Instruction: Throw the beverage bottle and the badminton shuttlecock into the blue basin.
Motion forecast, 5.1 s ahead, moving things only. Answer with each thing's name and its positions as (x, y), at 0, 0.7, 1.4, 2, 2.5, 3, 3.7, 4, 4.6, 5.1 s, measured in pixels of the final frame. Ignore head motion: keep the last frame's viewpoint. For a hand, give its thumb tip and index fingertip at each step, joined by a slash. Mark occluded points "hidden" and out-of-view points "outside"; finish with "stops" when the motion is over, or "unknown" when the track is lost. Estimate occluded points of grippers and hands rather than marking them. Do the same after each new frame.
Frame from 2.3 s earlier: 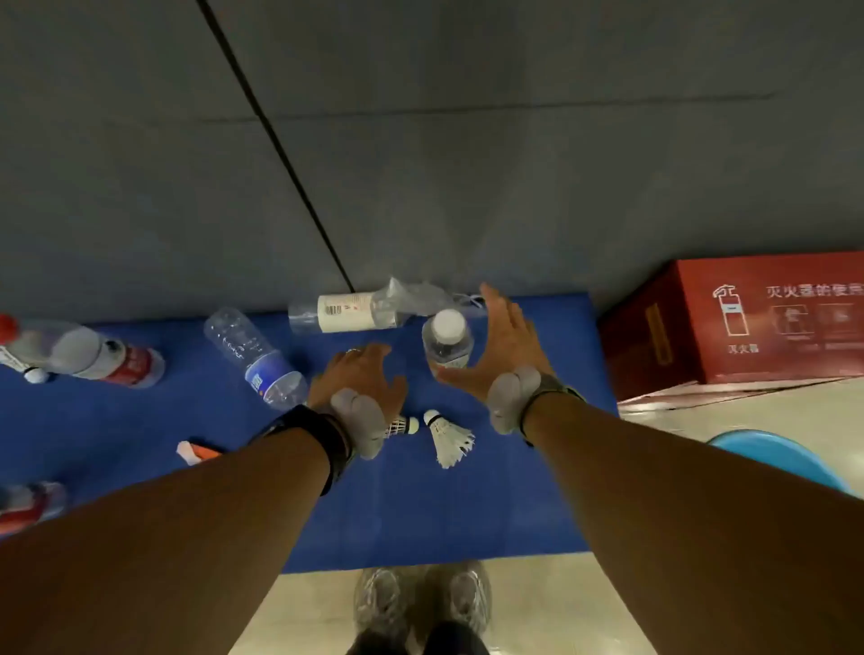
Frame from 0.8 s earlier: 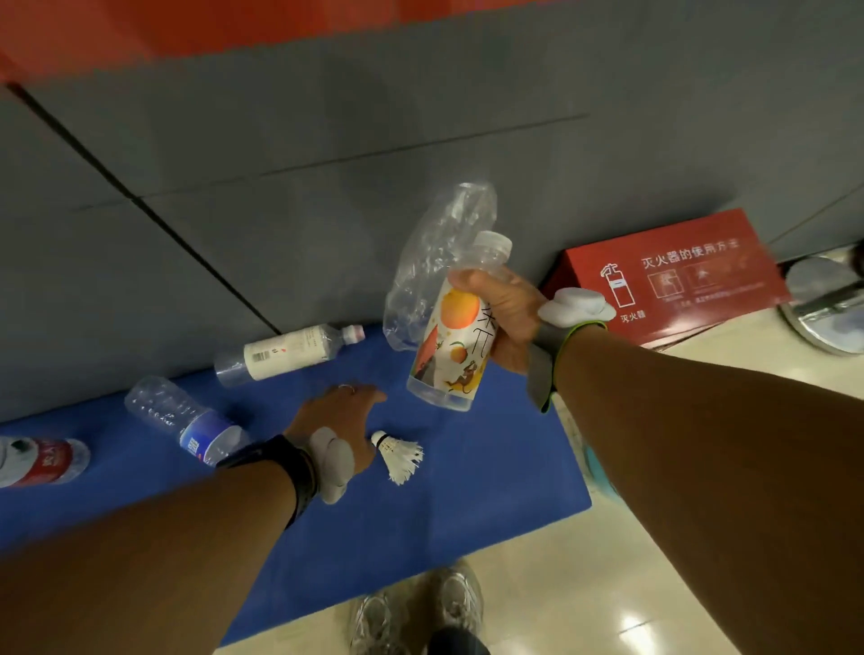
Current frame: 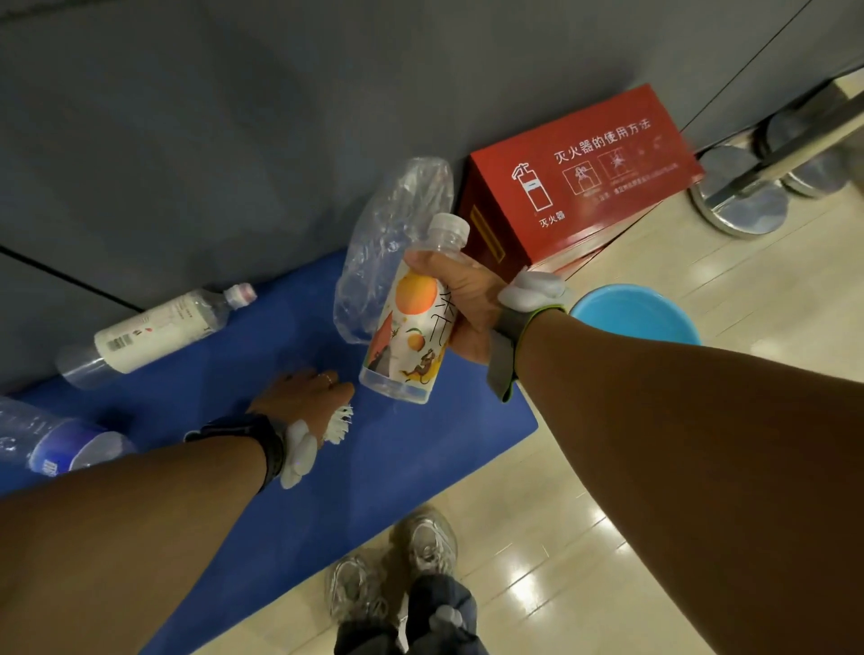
orange-print beverage bottle with clear plastic bag: (414, 316) (492, 230) (590, 283) (726, 409) (643, 416) (588, 378) (575, 358) stops
white feather shuttlecock: (336, 421) (290, 137) (493, 192) (742, 346) (682, 356) (647, 336) (630, 348) (630, 348) hidden hidden
left hand: (326, 423)/(342, 392) (317, 166)/(297, 162) (525, 199)/(512, 206) (771, 359)/(759, 369) (700, 367)/(700, 363) (676, 335)/(627, 313) (641, 343)/(616, 330) (649, 336)/(656, 339) (703, 257)/(718, 262) (578, 146)/(593, 154)
right hand: (401, 261)/(407, 263) (504, 88)/(494, 120) (773, 159)/(738, 174) outside (803, 370)/(772, 375) (724, 345)/(714, 357) (729, 356)/(703, 364) (727, 351)/(705, 358) (816, 253)/(764, 268) (721, 80)/(750, 111)

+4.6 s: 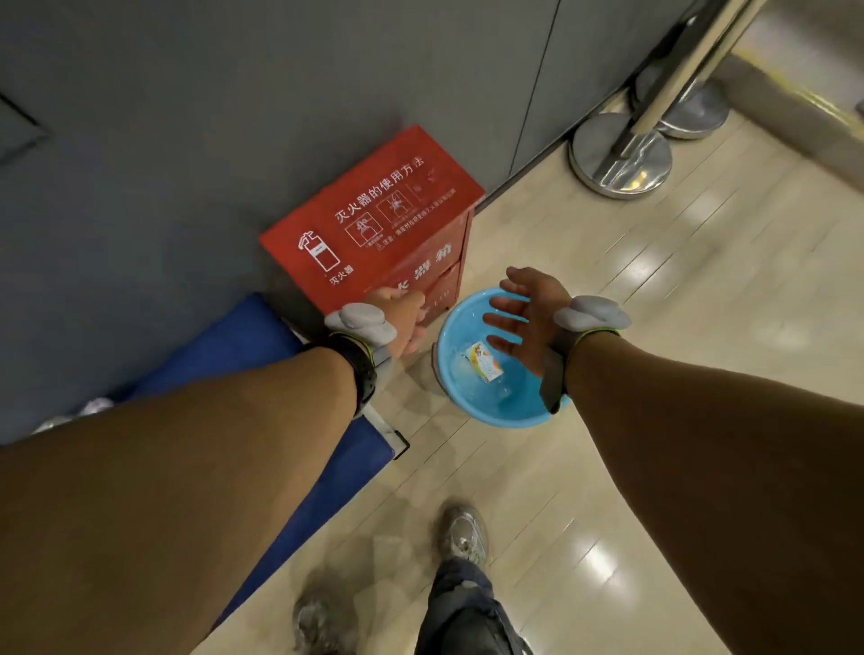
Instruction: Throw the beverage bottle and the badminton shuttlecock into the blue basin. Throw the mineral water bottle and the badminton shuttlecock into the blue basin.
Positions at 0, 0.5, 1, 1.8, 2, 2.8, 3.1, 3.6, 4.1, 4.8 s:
white feather shuttlecock: (140, 523) (140, 523) (140, 523) (140, 523) (140, 523) (153, 542) (149, 535) (137, 523) outside (214, 368)
clear water bottle with blue label: hidden outside outside outside outside outside outside outside outside (96, 415)
left hand: (420, 296)/(421, 302) (144, 299)/(152, 304) outside outside outside outside outside/(5, 567) outside outside (113, 418)/(101, 407)
right hand: (505, 272)/(490, 286) (248, 214)/(251, 244) outside/(12, 406) outside (23, 608)/(15, 517) (110, 552)/(121, 510) (124, 537)/(110, 541) (120, 534)/(94, 524) outside (191, 354)/(189, 364)

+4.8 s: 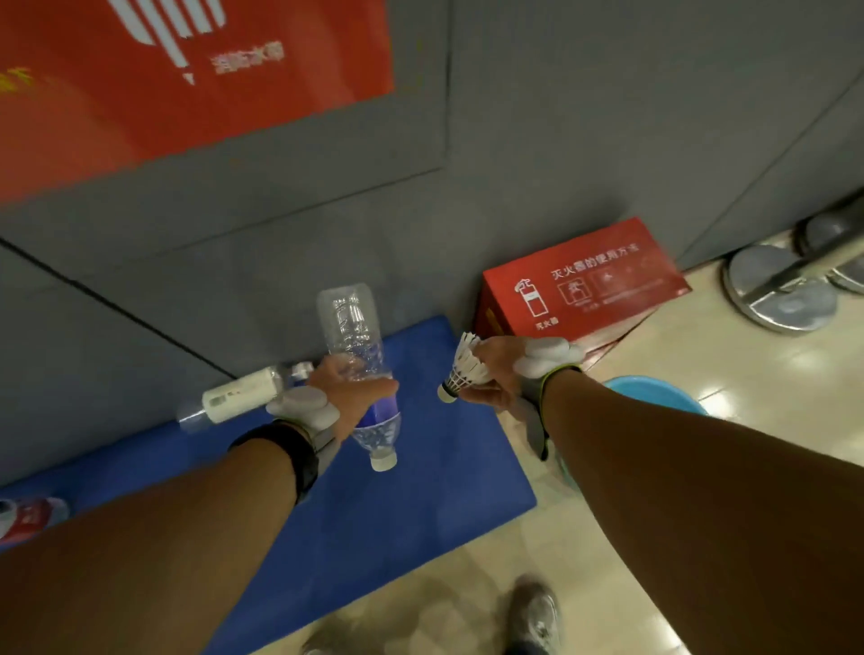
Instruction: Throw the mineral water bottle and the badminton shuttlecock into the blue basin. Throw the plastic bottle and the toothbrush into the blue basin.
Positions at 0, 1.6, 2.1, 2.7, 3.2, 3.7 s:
clear water bottle with blue label: (362, 375) (609, 441) (603, 455) stops
left hand: (399, 383)/(375, 371) (648, 443)/(621, 422) (638, 442)/(624, 436) (710, 406)/(719, 419) (814, 316)/(799, 347) (427, 237)/(443, 268)
right hand: (472, 352)/(466, 359) (660, 466)/(664, 468) (674, 466)/(664, 466) (811, 419)/(778, 421) outside (660, 189)/(652, 197)

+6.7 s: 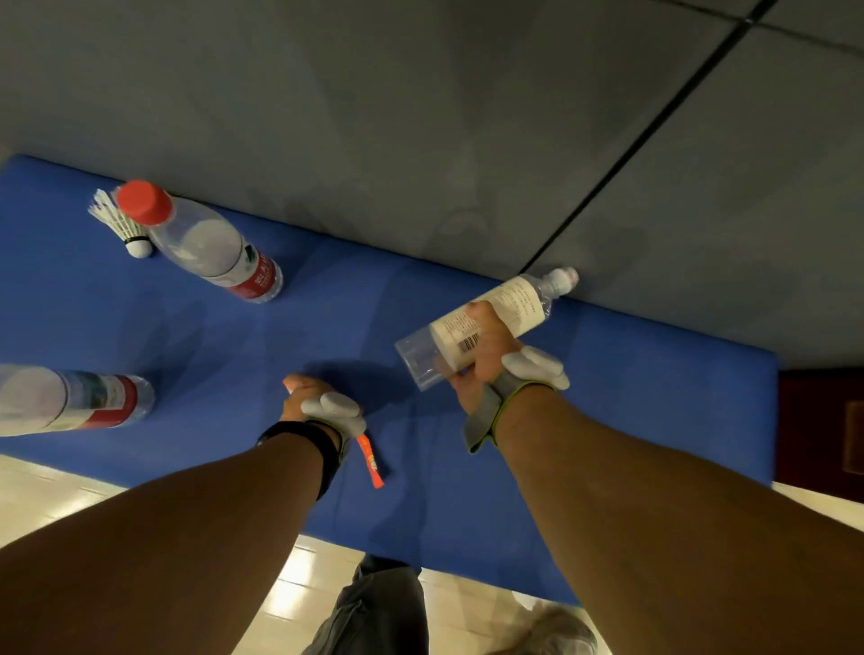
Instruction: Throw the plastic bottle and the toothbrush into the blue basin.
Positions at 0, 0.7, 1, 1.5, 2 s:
clear plastic bottle with cream label: (486, 325) (561, 338) (606, 372) (803, 540) outside
orange and white toothbrush: (365, 448) (430, 322) (499, 363) (785, 508) outside
left hand: (353, 414)/(310, 389) (442, 322)/(431, 346) (507, 360)/(493, 379) (806, 513)/(765, 515) outside
right hand: (462, 307)/(458, 319) (580, 339)/(577, 354) (664, 400)/(656, 410) outside outside

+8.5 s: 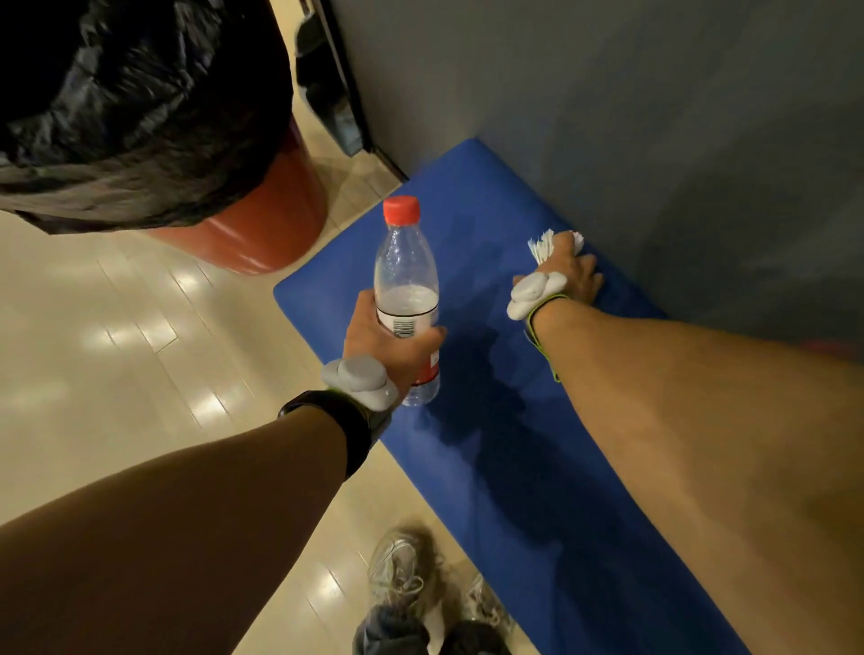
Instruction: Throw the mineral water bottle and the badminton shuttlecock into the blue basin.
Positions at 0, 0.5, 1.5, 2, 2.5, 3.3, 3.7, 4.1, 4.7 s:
water bottle with red cap and label: (408, 303) (433, 326) hidden hidden hidden hidden hidden hidden outside
white feather shuttlecock: (551, 249) (559, 306) hidden hidden hidden hidden hidden hidden outside
left hand: (442, 325)/(408, 301) (466, 343)/(435, 318) unknown
right hand: (530, 266)/(554, 253) (549, 328)/(582, 296) unknown

